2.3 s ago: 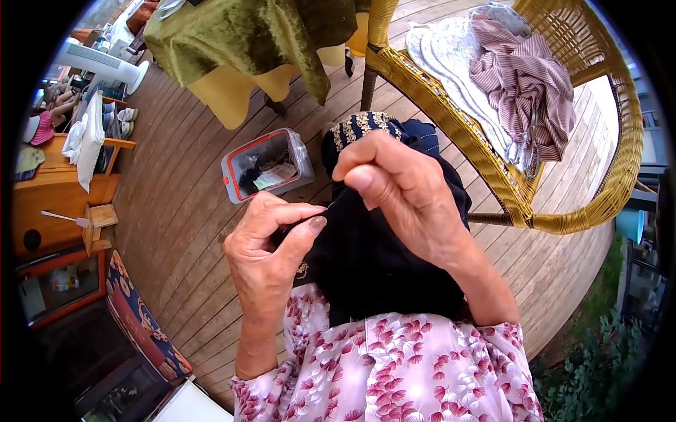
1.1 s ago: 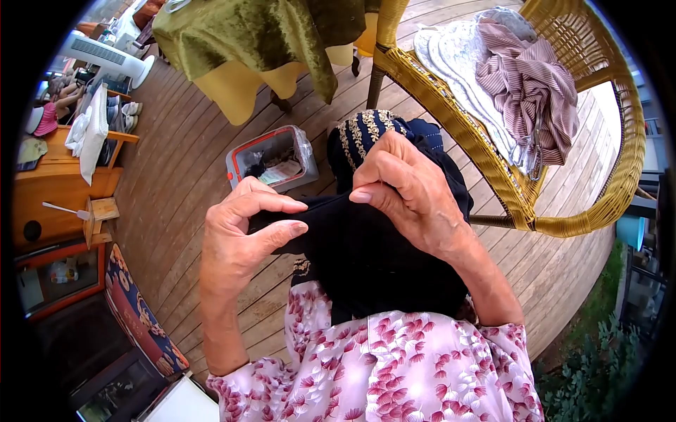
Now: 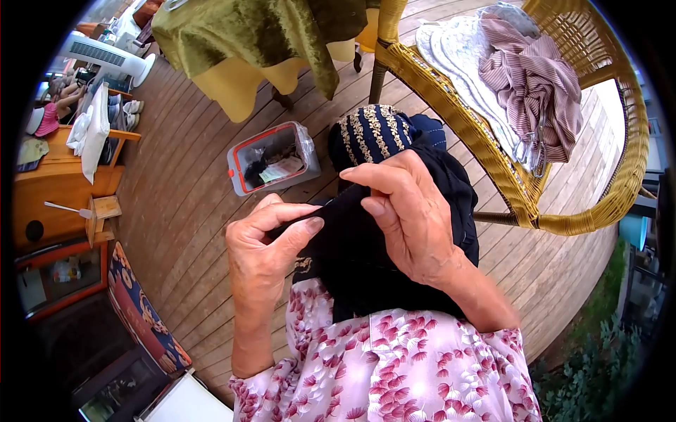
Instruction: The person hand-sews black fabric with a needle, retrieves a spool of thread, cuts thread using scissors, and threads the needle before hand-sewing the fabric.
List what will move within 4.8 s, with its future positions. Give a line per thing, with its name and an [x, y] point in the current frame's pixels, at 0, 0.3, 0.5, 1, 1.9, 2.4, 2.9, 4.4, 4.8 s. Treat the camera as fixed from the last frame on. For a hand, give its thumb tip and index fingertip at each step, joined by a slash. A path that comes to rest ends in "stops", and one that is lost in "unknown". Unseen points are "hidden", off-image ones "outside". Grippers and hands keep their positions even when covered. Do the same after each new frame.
sewing needle: hidden hidden hidden [350, 184] [332, 209] [328, 216] [328, 215] hidden hidden
left hand: [317, 222]/[315, 208] [317, 224]/[314, 211] [314, 226]/[310, 214] [312, 221]/[311, 209] [314, 218]/[314, 207] [315, 217]/[314, 205] [315, 217]/[315, 205] [311, 234]/[306, 222] [309, 229]/[308, 220]
right hand: [360, 201]/[350, 177] [354, 211]/[351, 202] [339, 231]/[341, 226] [358, 200]/[348, 203] [343, 227]/[342, 217] [343, 229]/[339, 214] [344, 228]/[337, 214] [324, 202]/[332, 199] [376, 174]/[370, 174]

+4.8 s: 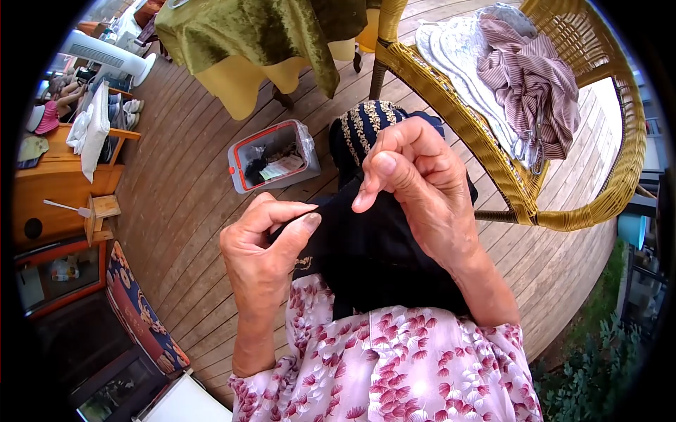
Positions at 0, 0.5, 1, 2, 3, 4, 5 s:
sewing needle: hidden [327, 208] [328, 207] [295, 205] hidden hidden hidden
left hand: [312, 218]/[311, 209] [315, 213]/[315, 203] [314, 213]/[315, 201] [309, 227]/[304, 216] [305, 223]/[302, 214] [312, 205]/[316, 187] [306, 202]/[305, 196]
right hand: [379, 160]/[374, 161] [350, 218]/[342, 203] [351, 216]/[339, 201] [320, 217]/[323, 196] [371, 164]/[363, 169] [343, 178]/[342, 183] [339, 177]/[333, 184]

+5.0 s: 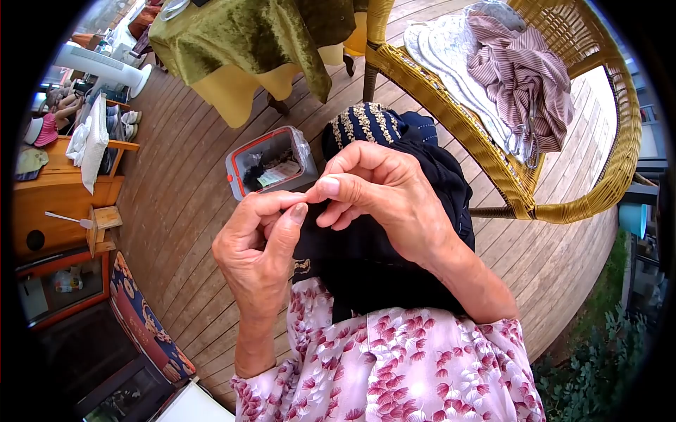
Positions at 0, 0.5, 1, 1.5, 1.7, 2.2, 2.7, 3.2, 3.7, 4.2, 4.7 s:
black fabric garment: [378, 250] [378, 248] [378, 249] [378, 248] [377, 247] [382, 234] [398, 199] [395, 234] stops
sewing needle: hidden [319, 200] [322, 203] [329, 196] [331, 204] [335, 220] [340, 224] hidden hidden hidden hidden
navy blue thread spool: hidden hidden hidden hidden hidden hidden hidden outside outside outside [343, 6]
left hand: [298, 205]/[297, 200] [307, 213]/[305, 201] [311, 212]/[310, 205] [286, 206]/[286, 202] [278, 217]/[270, 201] [287, 237]/[272, 218] [280, 236]/[271, 225] [319, 198]/[314, 175] [284, 10]/[282, 2] outside outside/[339, 4]
right hand: [326, 179]/[323, 186] [324, 182]/[323, 189] [321, 188]/[323, 195] [337, 174]/[334, 182] [370, 151]/[367, 157] [334, 239]/[336, 223] [346, 244]/[346, 242] [468, 194]/[458, 190] [330, 68]/[326, 74] [373, 54]/[367, 61] [420, 44]/[409, 47]

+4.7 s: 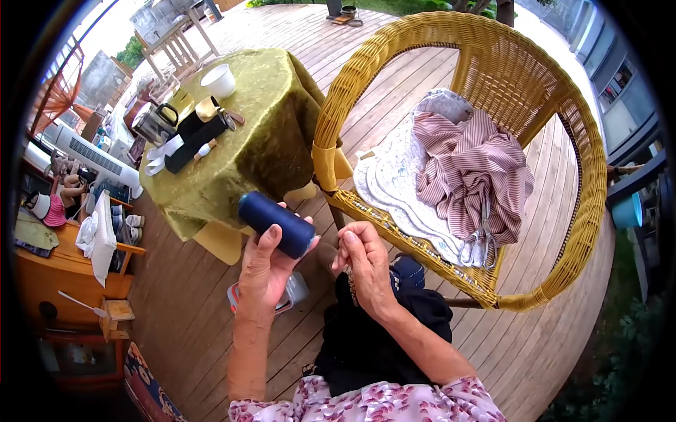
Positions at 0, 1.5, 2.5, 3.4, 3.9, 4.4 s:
navy blue thread spool: [277, 224] [277, 329] [302, 325] [291, 321] [306, 334] [309, 352]
left hand: [274, 225]/[278, 204] [239, 334]/[276, 299] [291, 339]/[288, 308] [283, 332]/[275, 300] [289, 347]/[313, 316] [307, 381]/[326, 342]
right hand: [348, 232]/[340, 236] [314, 356]/[311, 335] [318, 359]/[330, 313] [332, 344]/[341, 326] [339, 329]/[340, 333] [491, 273]/[486, 282]

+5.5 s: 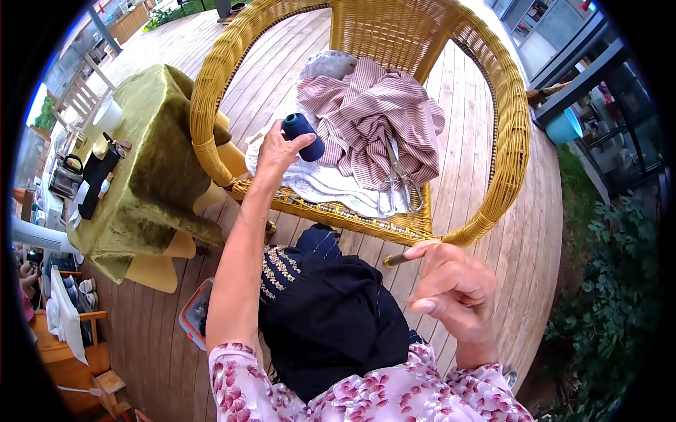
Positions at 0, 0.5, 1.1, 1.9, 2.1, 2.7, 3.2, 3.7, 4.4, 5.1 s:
left hand: [313, 138]/[295, 126] [368, 366]/[377, 319] outside [259, 369]/[254, 367] [260, 365]/[256, 362] [237, 362]/[234, 361] [220, 341]/[217, 342] [229, 337]/[223, 334] [232, 332]/[227, 332] [231, 332]/[229, 332]
right hand: [411, 304]/[418, 298] [378, 350]/[391, 334] outside [278, 353]/[273, 341] [282, 342]/[280, 341] [257, 352]/[256, 344] [236, 330]/[234, 323] [240, 332]/[238, 325] stops

